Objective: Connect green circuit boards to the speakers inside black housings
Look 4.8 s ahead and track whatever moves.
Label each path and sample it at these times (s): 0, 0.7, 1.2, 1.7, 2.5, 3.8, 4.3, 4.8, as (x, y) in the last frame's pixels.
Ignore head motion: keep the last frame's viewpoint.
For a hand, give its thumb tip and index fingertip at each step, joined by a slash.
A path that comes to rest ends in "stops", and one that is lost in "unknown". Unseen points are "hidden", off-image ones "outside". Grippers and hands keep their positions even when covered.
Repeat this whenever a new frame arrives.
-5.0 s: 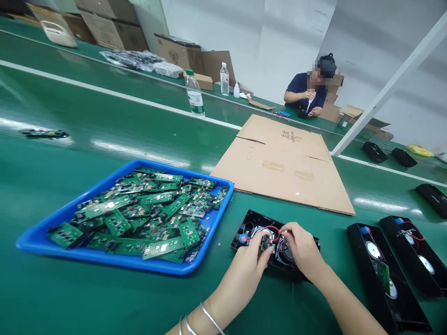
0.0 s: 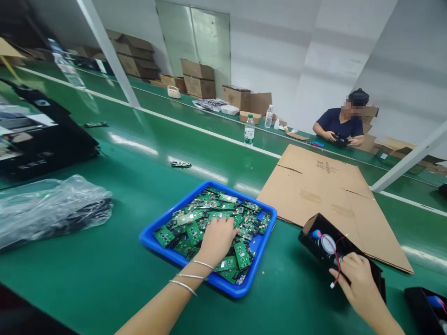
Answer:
black speaker housing: (339, 256) (336, 287) stops
green circuit board: hidden (243, 242) (263, 276) (279, 278) (272, 273) (287, 308) (317, 287) (317, 278)
left hand: (237, 229)/(236, 228) (247, 245)/(246, 239) (273, 282)/(267, 269) (276, 280)/(274, 258) (276, 286)/(272, 260) (296, 313)/(293, 300) (322, 294)/(317, 281) (322, 283)/(316, 269)
right hand: (332, 265)/(338, 276) (320, 314)/(312, 312) (291, 283)/(282, 282) (289, 284)/(281, 288) (294, 280)/(286, 283) (336, 289)/(337, 294) (344, 283)/(338, 284) (333, 290)/(328, 286)

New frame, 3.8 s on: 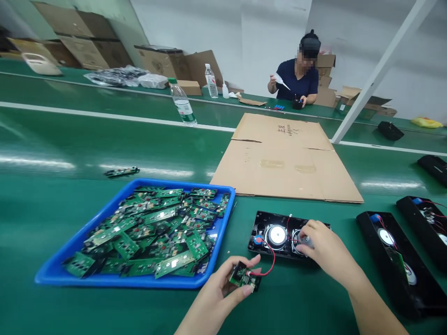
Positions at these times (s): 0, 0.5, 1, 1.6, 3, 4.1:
green circuit board: (245, 276) (275, 246) (275, 238) (278, 238) (279, 248) (274, 237)
left hand: (253, 278)/(253, 267) (279, 250)/(277, 240) (278, 242)/(275, 231) (283, 244)/(284, 230) (281, 250)/(290, 242) (278, 241)/(278, 231)
right hand: (298, 239)/(298, 243) (301, 233)/(296, 236) (291, 242)/(287, 241) (293, 241)/(290, 247) (288, 244)/(284, 241) (299, 233)/(296, 240)

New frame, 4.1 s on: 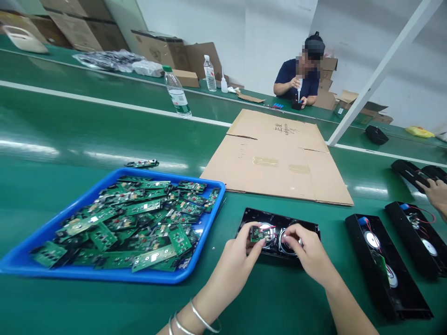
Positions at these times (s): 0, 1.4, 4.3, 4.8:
black speaker housing: (279, 237) (279, 237) (294, 203) (279, 247)
green circuit board: (260, 234) (266, 244) (436, 233) (436, 233)
left hand: (264, 239)/(264, 229) (270, 247)/(278, 241) (260, 205)/(267, 207) (231, 215)/(238, 214)
right hand: (285, 233)/(282, 239) (275, 241)/(271, 239) unknown

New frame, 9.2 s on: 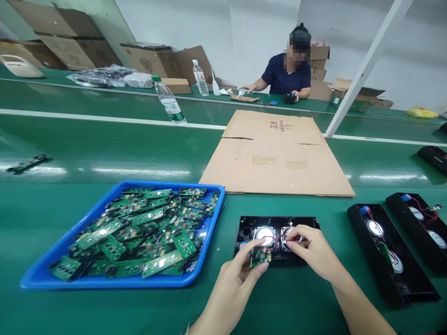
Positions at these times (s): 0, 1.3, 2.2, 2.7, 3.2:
green circuit board: (261, 256) (268, 242) (264, 243) (262, 239) (265, 237)
left hand: (268, 262)/(268, 245) (275, 249)/(279, 232) (268, 248)/(270, 235) (266, 246)/(271, 233) (269, 245)/(273, 232)
right hand: (286, 240)/(284, 244) (281, 248)/(274, 253) (279, 232)/(275, 235) (275, 241)/(274, 250) (275, 243)/(273, 250)

